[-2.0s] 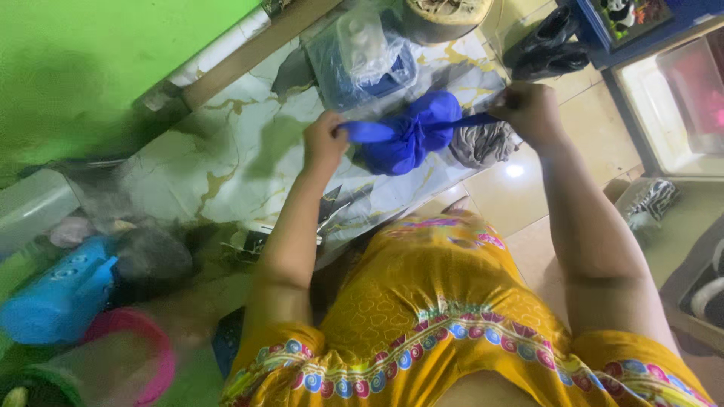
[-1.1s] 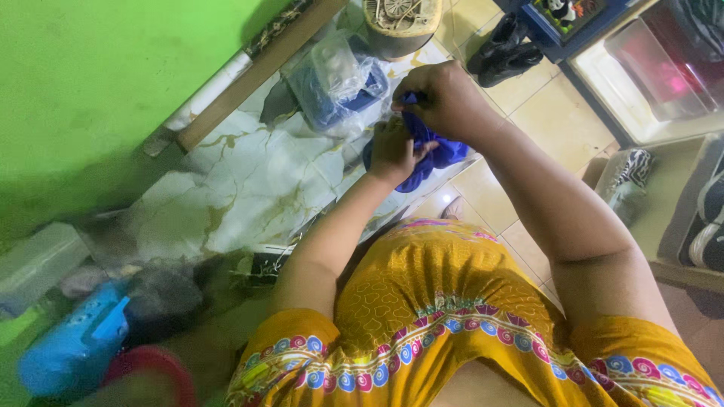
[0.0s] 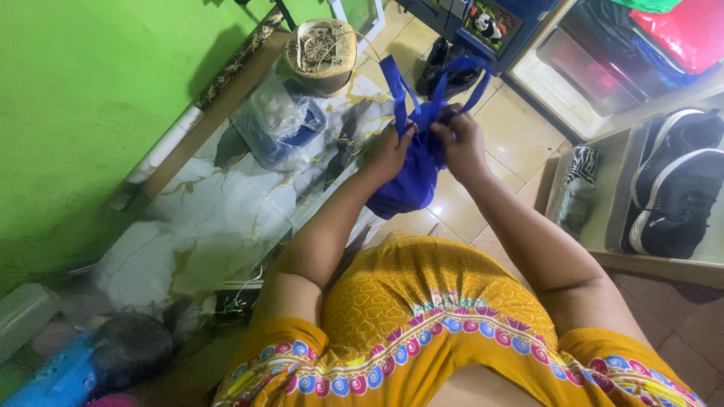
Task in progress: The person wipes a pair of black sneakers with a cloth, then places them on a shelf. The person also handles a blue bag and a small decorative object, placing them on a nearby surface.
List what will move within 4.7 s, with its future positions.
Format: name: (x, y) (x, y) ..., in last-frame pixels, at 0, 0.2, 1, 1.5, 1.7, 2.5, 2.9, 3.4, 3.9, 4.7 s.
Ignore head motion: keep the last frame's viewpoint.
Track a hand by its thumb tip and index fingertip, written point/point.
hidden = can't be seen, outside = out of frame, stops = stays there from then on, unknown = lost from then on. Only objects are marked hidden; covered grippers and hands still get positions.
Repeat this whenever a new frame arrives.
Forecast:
blue fabric bag: (412, 167) (415, 174) (432, 140) (424, 157) (423, 144) (435, 153) (432, 154) (454, 143) (456, 143) (549, 103)
left hand: (411, 136)/(406, 134) (418, 151)/(421, 143) (435, 140)/(433, 129) (425, 140)/(425, 126) (433, 140)/(430, 127) (432, 150)/(436, 139) (426, 146)/(427, 134) (435, 147)/(437, 134) (437, 127)/(430, 124) (538, 104)/(532, 106)
right hand: (432, 125)/(433, 121) (430, 140)/(420, 132) (442, 117)/(458, 111) (439, 146)/(438, 124) (446, 128)/(447, 123) (446, 148)/(441, 141) (433, 153)/(434, 154) (451, 152)/(451, 139) (503, 124)/(497, 115) (523, 168)/(611, 128)

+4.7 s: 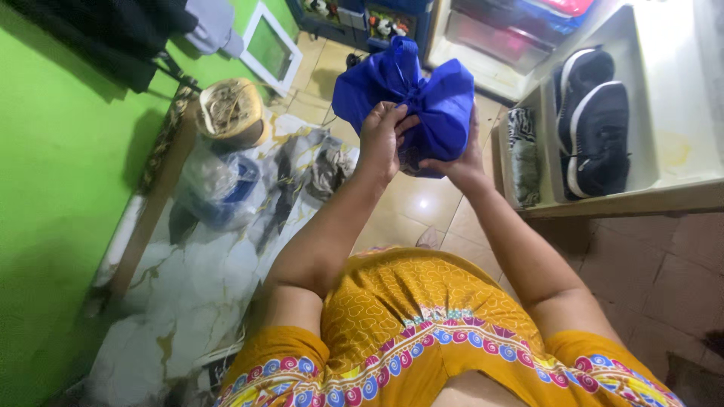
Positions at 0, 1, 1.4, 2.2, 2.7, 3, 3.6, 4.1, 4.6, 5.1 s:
blue fabric bag: (413, 104) (578, 10) outside outside outside outside outside outside outside outside
left hand: (402, 109)/(398, 113) (538, 25)/(537, 26) outside outside outside outside outside outside outside outside
right hand: (420, 165)/(476, 103) (527, 85)/(586, 65) (565, 2)/outside outside outside outside outside outside outside outside

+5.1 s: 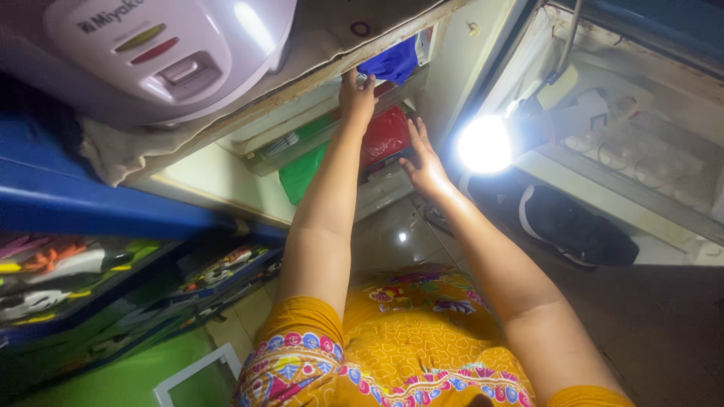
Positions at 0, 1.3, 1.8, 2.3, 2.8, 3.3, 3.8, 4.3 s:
blue fabric bag: (390, 62) (437, 226) hidden hidden hidden hidden hidden hidden
left hand: (373, 73)/(355, 59) outside/(382, 389) outside outside outside outside outside outside
right hand: (401, 163)/(409, 119) (423, 393)/(399, 365) outside outside outside outside outside outside

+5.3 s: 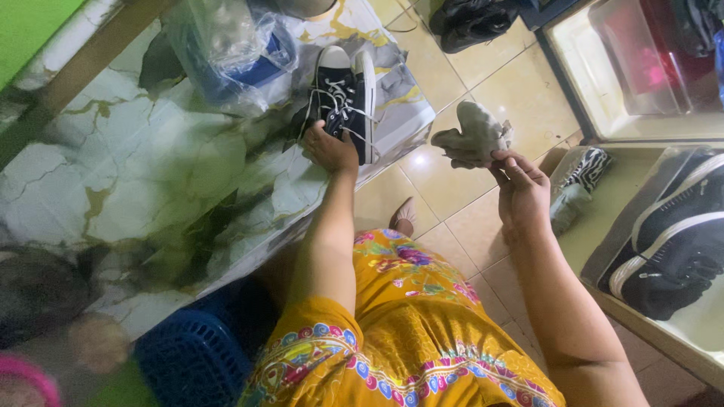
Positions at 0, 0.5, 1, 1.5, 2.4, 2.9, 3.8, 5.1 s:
grey wiping cloth: (473, 136) (478, 162) (558, 184) (596, 190) (671, 248) (711, 258) (671, 251) outside
black canvas sneaker with white toe cap: (363, 104) (392, 108) (448, 148) (535, 217) (557, 237) (565, 223) (576, 203) (657, 244)
black canvas sneaker with white toe cap: (334, 96) (383, 91) stops
left hand: (346, 134)/(325, 125) (388, 143)/(377, 150) (433, 147)/(432, 127) (513, 259)/(506, 243) (551, 215)/(559, 187) (532, 215)/(537, 186) (546, 170)/(559, 171) (575, 94)/(580, 95)
right hand: (510, 159)/(501, 155) (500, 173)/(529, 153) (569, 186)/(581, 167) (558, 173)/(582, 159) (578, 215)/(610, 176) (640, 212)/(699, 183) (579, 238)/(598, 211) (675, 274)/(697, 244)

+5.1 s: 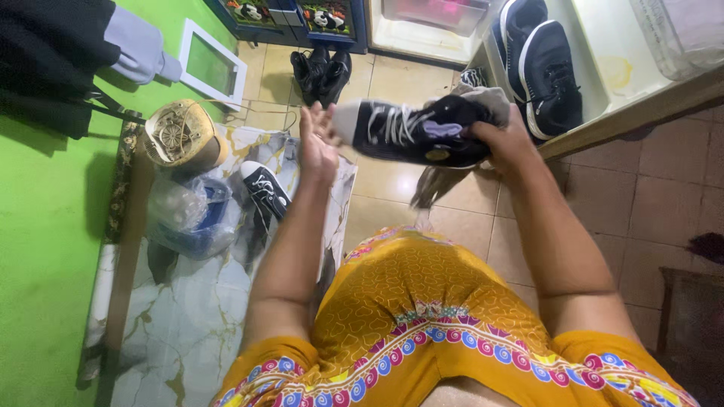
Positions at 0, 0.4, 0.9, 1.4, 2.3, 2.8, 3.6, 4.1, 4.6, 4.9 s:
grey wiping cloth: (475, 124) (479, 59) (387, 156) (409, 103) (377, 138) (370, 168) (420, 127) (411, 166) (388, 108) (419, 52)
black canvas sneaker with white toe cap: (409, 132) (418, 136) (393, 113) (380, 129) (350, 117) (350, 120) (388, 152) (366, 127) (387, 165) (394, 163)
left hand: (304, 107)/(330, 99) (400, 169)/(405, 151) (385, 147)/(388, 136) (388, 151)/(387, 138) (360, 138)/(360, 125) (351, 128)/(384, 115) (349, 155)/(349, 129) (355, 128)/(375, 128) (377, 141)/(382, 130) (383, 153)/(387, 145)
right hand: (468, 131)/(460, 105) (455, 64)/(470, 50) (396, 174)/(393, 152) (406, 132)/(397, 117) (379, 149)/(374, 138) (369, 183)/(364, 157) (421, 126)/(408, 114) (401, 149)/(409, 134) (403, 119)/(401, 105) (425, 54)/(440, 33)

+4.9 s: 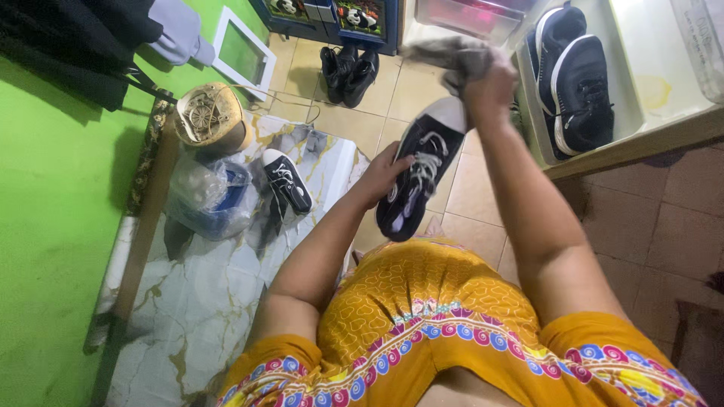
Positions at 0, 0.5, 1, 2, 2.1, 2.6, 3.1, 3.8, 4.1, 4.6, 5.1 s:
grey wiping cloth: (458, 62) (477, 123) (456, 138) (339, 143) (337, 142) (316, 146) (336, 147) (342, 148) (345, 147) hidden hidden
black canvas sneaker with white toe cap: (421, 170) (401, 152) (384, 133) (381, 133) (378, 133) (360, 133) (382, 133) (389, 132) (392, 131) (388, 126) (394, 126)
left hand: (411, 159)/(415, 152) (394, 139)/(397, 132) (378, 129)/(396, 126) (361, 128)/(370, 123) (360, 129)/(369, 122) (339, 130)/(342, 123) (360, 127)/(362, 121) (366, 128)/(369, 123) (368, 125)/(372, 122) (368, 123)/(371, 116) (372, 123)/(375, 114)
right hand: (464, 65)/(481, 46) (467, 116)/(477, 100) (489, 91)/(473, 95) (410, 157)/(405, 139) (406, 148)/(404, 143) (490, 135)/(492, 128) (422, 129)/(418, 122) (423, 126)/(420, 128) (425, 140)/(420, 145) (423, 145)/(418, 144) (435, 156)/(439, 128)

